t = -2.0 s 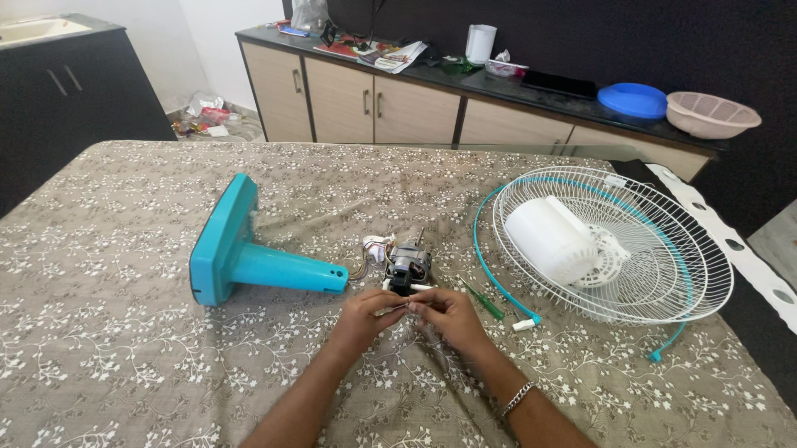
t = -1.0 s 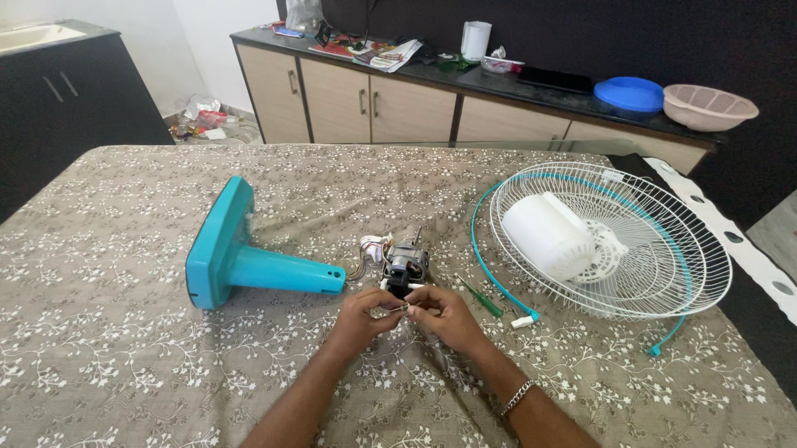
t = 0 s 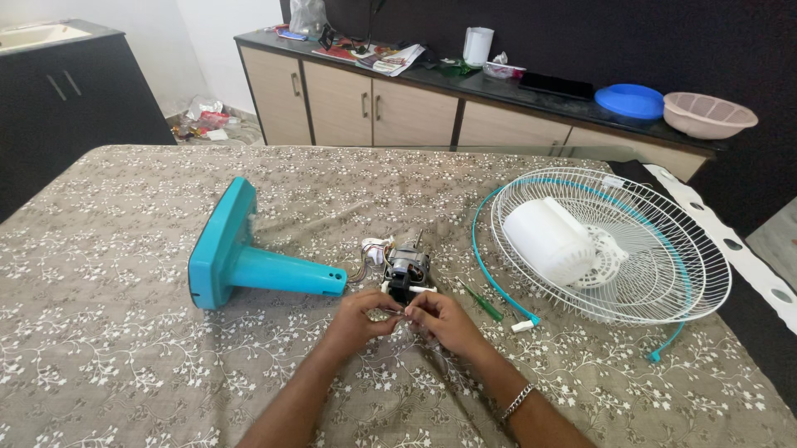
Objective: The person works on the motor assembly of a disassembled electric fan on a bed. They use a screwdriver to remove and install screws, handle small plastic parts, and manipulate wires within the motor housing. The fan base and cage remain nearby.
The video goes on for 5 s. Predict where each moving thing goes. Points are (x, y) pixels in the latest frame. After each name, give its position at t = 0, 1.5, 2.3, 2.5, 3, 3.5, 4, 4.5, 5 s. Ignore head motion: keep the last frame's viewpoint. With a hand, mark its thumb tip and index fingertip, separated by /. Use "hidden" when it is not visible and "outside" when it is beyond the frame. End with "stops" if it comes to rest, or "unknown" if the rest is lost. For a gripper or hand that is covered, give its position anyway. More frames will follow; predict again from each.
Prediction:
right hand: (411, 312)/(410, 315) (405, 317)/(402, 317) (405, 319)/(407, 314) (408, 318)/(409, 312) (406, 322)/(407, 317) stops

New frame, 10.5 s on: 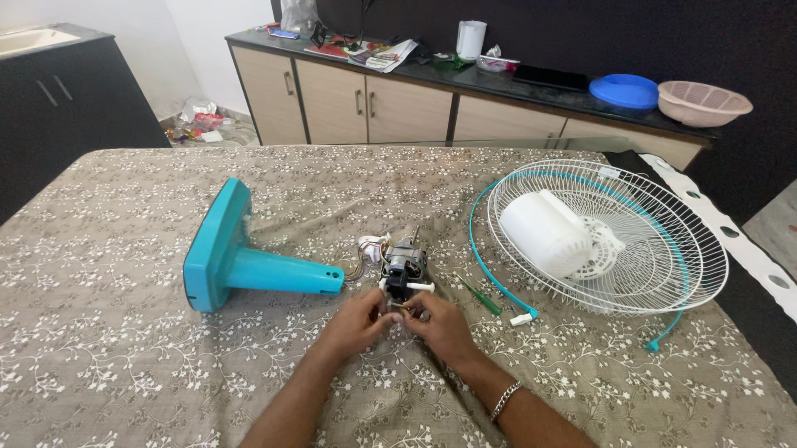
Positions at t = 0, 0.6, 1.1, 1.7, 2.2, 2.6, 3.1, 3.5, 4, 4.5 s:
teal fan base: (240, 264) (240, 264) (240, 264) (240, 264) (240, 264) (240, 264) (240, 264) (242, 261) (241, 263) (260, 270)
left hand: (395, 313)/(385, 310) (396, 309)/(391, 311) (388, 304)/(386, 307) (394, 307)/(397, 290) (382, 293)/(369, 272) (373, 285)/(358, 272) (371, 285)/(355, 272) (315, 269)/(301, 276) (290, 267)/(255, 282) (320, 275)/(297, 275)
right hand: (402, 317)/(409, 309) (401, 321)/(406, 314) (402, 318)/(406, 306) (423, 294)/(407, 295) (439, 275)/(437, 297) (454, 261)/(461, 266) (444, 239)/(454, 246) (434, 249)/(446, 257) (395, 283)/(415, 252) (401, 295)/(407, 265)

